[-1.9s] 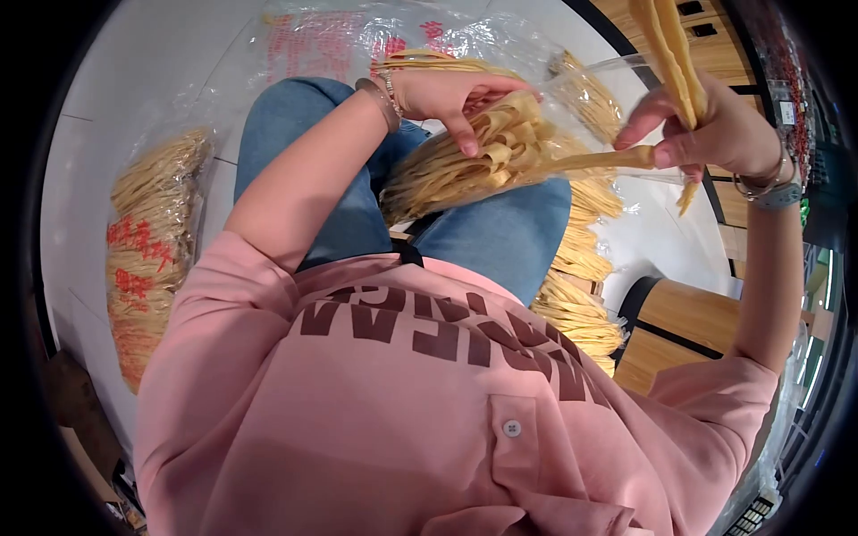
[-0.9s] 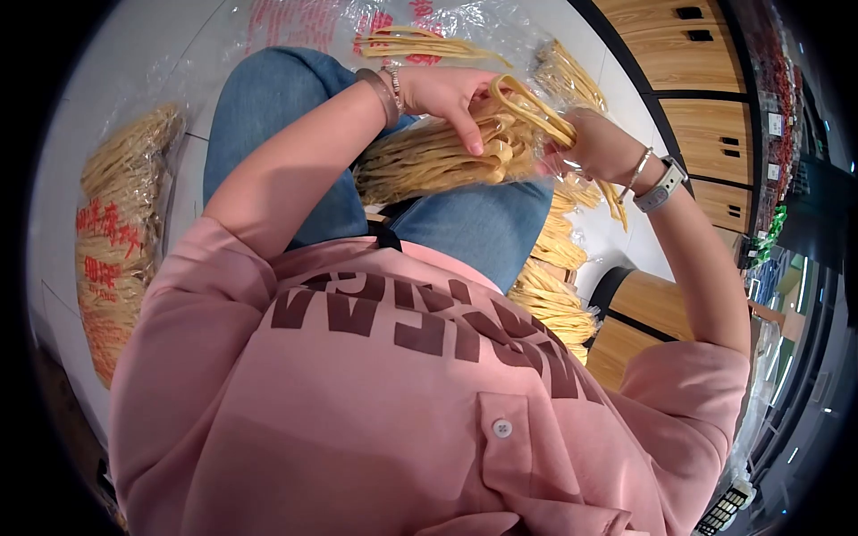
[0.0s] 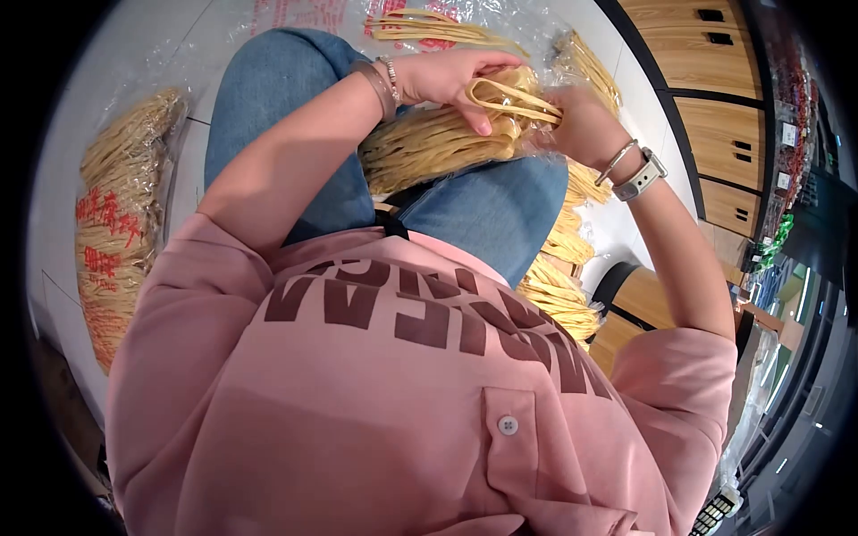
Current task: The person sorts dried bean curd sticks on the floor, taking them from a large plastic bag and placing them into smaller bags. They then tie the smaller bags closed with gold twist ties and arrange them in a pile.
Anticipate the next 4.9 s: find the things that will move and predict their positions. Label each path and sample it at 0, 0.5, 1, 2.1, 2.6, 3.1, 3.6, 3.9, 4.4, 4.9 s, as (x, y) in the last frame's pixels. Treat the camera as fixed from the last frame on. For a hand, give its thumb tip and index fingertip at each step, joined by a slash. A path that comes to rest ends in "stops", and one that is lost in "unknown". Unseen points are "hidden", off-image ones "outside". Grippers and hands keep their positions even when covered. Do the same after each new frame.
small clear bag of bean curd sticks: (449, 141) (492, 143) (525, 217) (490, 235) (478, 227) (470, 224) (472, 219) (470, 218) (464, 220) (468, 200)
folded bean curd stick: (543, 110) (702, 126) (730, 286) (712, 336) (680, 286) (650, 265) (582, 230) (521, 210) hidden hidden
left hand: (488, 138)/(532, 73) (505, 160)/(541, 69) (530, 266)/(561, 207) (448, 251)/(497, 200) (446, 248)/(492, 183) (453, 252)/(484, 180) (451, 246)/(484, 178) (451, 243)/(482, 175) (450, 244)/(484, 175) (447, 229)/(480, 159)
right hand: (533, 139)/(538, 117) (683, 120)/(678, 91) (683, 264)/(689, 259) (816, 400)/(792, 393) (746, 290)/(726, 278) (704, 296)/(718, 238) (654, 268)/(667, 257) (578, 245)/(589, 230) (558, 259)/(500, 201) (593, 253)/(530, 211)

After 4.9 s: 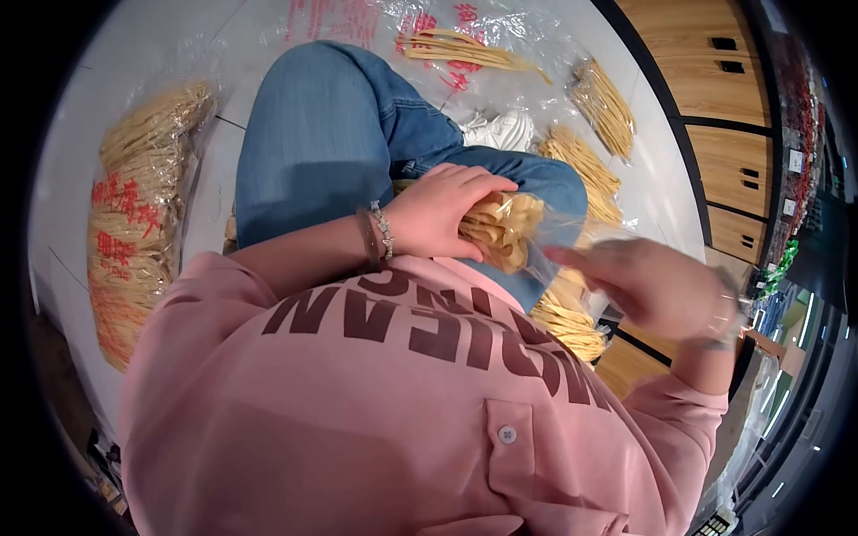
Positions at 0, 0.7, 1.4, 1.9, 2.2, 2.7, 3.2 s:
small clear bag of bean curd sticks: (499, 225) (481, 136) (472, 130) (471, 147) (465, 182) (459, 183) (454, 170)
folded bean curd stick: (465, 48) (459, 49) (477, 35) (721, 122) (664, 191) (636, 201) (562, 121)
left hand: (477, 251)/(513, 188) (471, 162)/(478, 115) (460, 153)/(465, 109) (468, 175)/(465, 126) (447, 215)/(461, 153) (444, 220)/(456, 154) (462, 175)/(470, 121)
right hand: (612, 280)/(562, 241) (470, 39)/(466, 28) (483, 10)/(489, 9) (817, 162)/(799, 147) (770, 206)/(761, 177) (648, 226)/(652, 212) (639, 66)/(644, 86)

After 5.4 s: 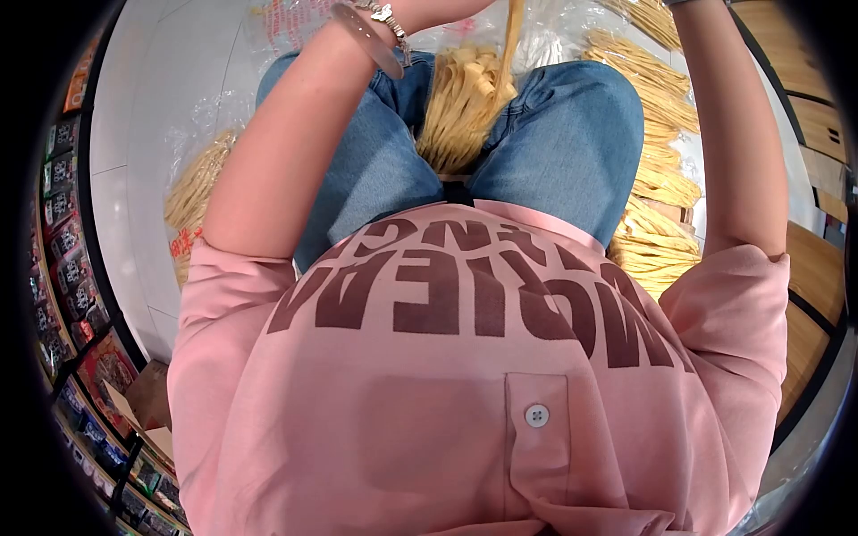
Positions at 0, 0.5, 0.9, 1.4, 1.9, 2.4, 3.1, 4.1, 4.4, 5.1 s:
small clear bag of bean curd sticks: hidden hidden (459, 102) (436, 104) (429, 105) (423, 106) (426, 117) outside outside hidden
folded bean curd stick: hidden hidden (531, 18) (538, 43) hidden hidden hidden hidden hidden hidden
looped bean curd stick: outside outside outside outside outside outside outside outside (466, 3) outside

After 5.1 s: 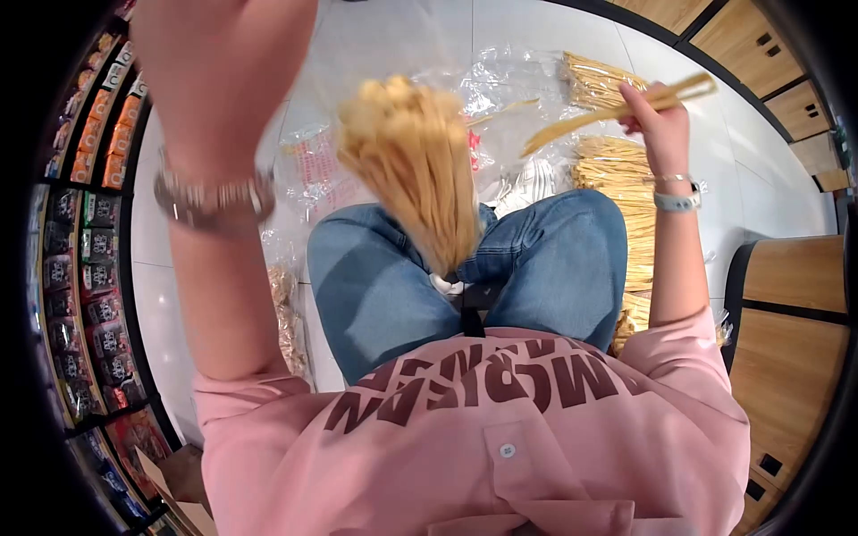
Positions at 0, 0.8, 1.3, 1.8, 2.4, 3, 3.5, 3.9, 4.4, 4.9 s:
small clear bag of bean curd sticks: (416, 167) (480, 234) (489, 251) (488, 249) (483, 255) (483, 262) (484, 269) (474, 265) (473, 258) (463, 253)
looped bean curd stick: (623, 110) (685, 338) (650, 369) (592, 352) (600, 329) (593, 316) (585, 341) (563, 343) (518, 289) hidden
left hand: outside (561, 323)/(564, 309) (526, 339)/(509, 326) (539, 295)/(521, 308) (561, 288)/(546, 303) (565, 292)/(550, 309) (572, 323)/(560, 328) (564, 315)/(546, 325) (561, 316)/(552, 319) (559, 318)/(553, 320)
right hand: (621, 85)/(630, 103) (776, 350)/(762, 355) (727, 385)/(708, 379) (626, 380)/(629, 369) (624, 348)/(634, 344) (620, 324)/(621, 320) (555, 310)/(561, 299) (575, 351)/(587, 317) (555, 314)/(549, 285) (514, 264)/(509, 239)

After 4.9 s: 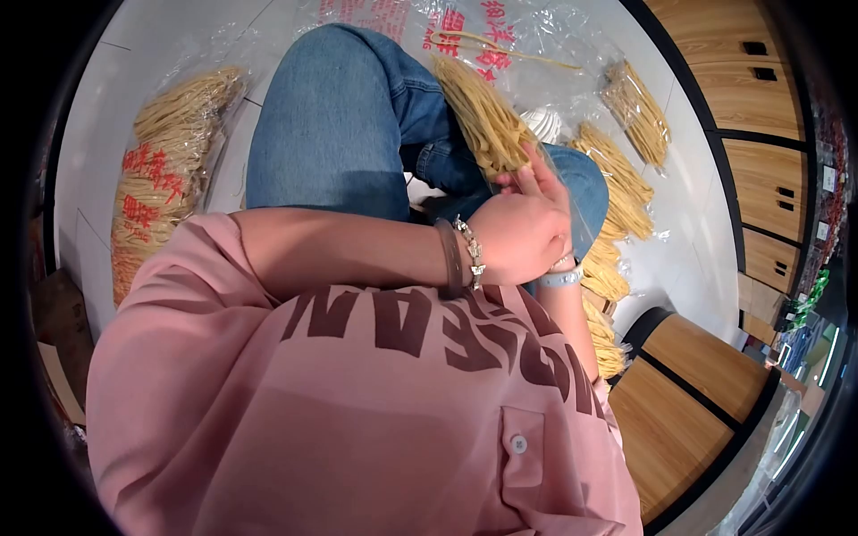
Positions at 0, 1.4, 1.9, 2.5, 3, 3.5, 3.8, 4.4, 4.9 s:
small clear bag of bean curd sticks: (487, 121) (481, 77) (468, 57) (470, 67) (490, 52) (545, 102) stops
long curved bean curd stick: (504, 51) (504, 51) (504, 51) (498, 43) (657, 84) (666, 188) (680, 202) (631, 196) (676, 239)
left hand: (556, 241)/(543, 242) (543, 224)/(527, 224) (512, 170)/(504, 166) (497, 166)/(508, 186) (501, 186)/(474, 173) (566, 139)/(572, 156) (591, 161)/(597, 171) (573, 105)/(596, 104) (583, 201)/(557, 219)
right hand: (520, 169)/(521, 145) (484, 124)/(483, 167) (597, 78)/(580, 78) (496, 37)/(495, 38) (685, 73)/(676, 63) (718, 219)/(718, 200) (702, 246)/(708, 231) (659, 231)/(656, 223) (718, 259)/(715, 252)

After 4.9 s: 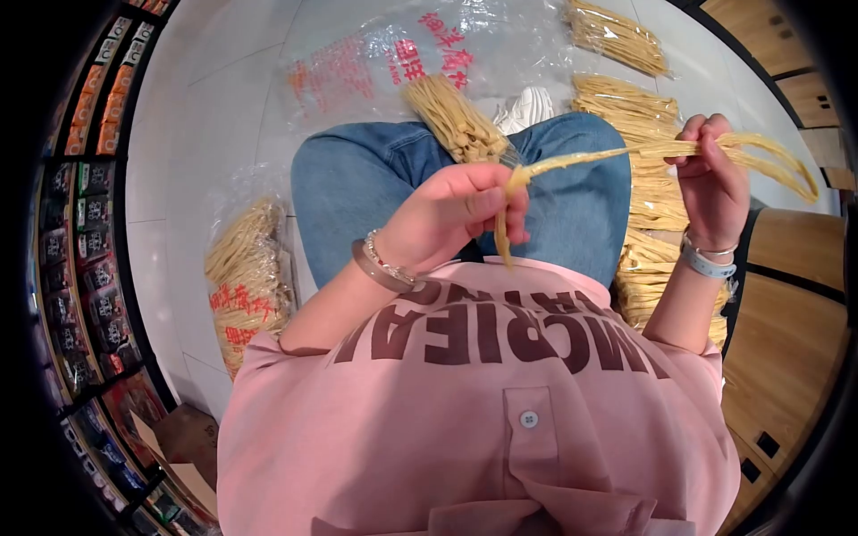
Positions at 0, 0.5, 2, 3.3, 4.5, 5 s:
small clear bag of bean curd sticks: (459, 123) (459, 123) (455, 119) (447, 129) (432, 132) (427, 135)
long curved bean curd stick: (657, 149) (667, 176) (582, 252) (530, 225) (508, 199) (489, 188)
left hand: (502, 187)/(504, 210) (505, 195)/(524, 183) (513, 232)/(503, 214) (501, 213)/(488, 225) (501, 221)/(487, 230) (501, 225)/(490, 229)
right hand: (713, 141)/(704, 136) (724, 179)/(716, 168) (564, 243)/(570, 240) (550, 259)/(541, 234) (527, 218)/(517, 198) (502, 203)/(495, 185)

